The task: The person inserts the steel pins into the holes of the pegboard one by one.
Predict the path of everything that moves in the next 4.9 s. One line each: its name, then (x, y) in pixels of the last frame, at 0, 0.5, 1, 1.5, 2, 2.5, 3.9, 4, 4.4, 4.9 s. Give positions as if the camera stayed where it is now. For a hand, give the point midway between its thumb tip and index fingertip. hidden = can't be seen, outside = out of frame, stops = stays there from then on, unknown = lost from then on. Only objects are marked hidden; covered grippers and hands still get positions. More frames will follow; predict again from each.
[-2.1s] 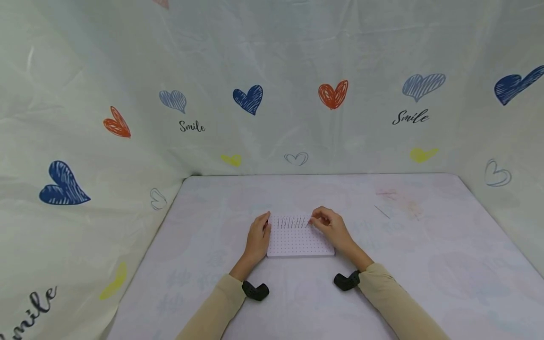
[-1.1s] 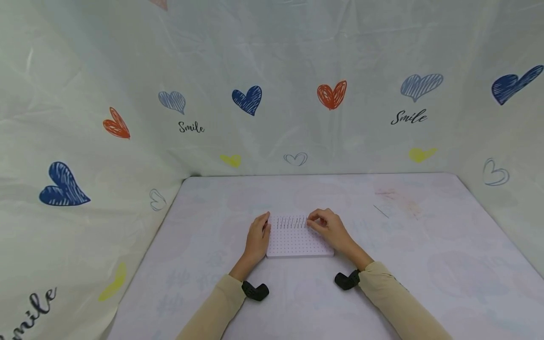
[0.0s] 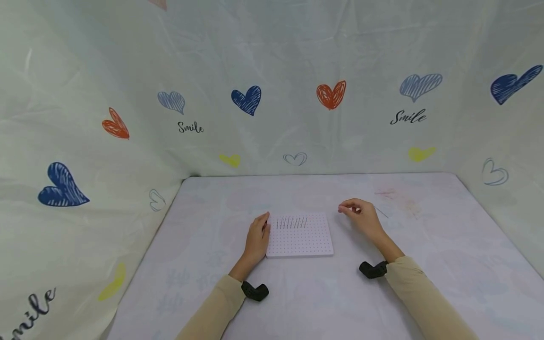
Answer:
right hand: (339, 208) (362, 202) (377, 202) (382, 204) (382, 207) stops

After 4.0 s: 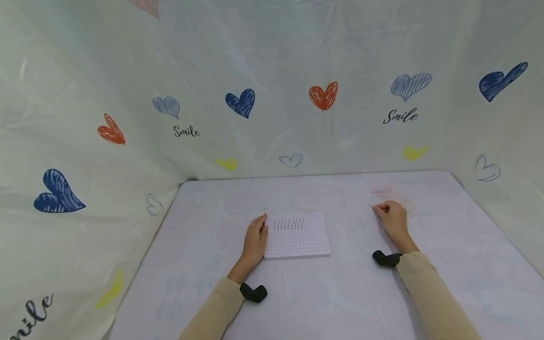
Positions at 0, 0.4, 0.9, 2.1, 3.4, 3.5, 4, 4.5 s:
thin steel pin: hidden hidden hidden hidden (357, 207) (355, 207) (334, 212) (319, 218)
right hand: (376, 209) (377, 211) (377, 209) (377, 202) (358, 206) (355, 207) (335, 211) (321, 215)

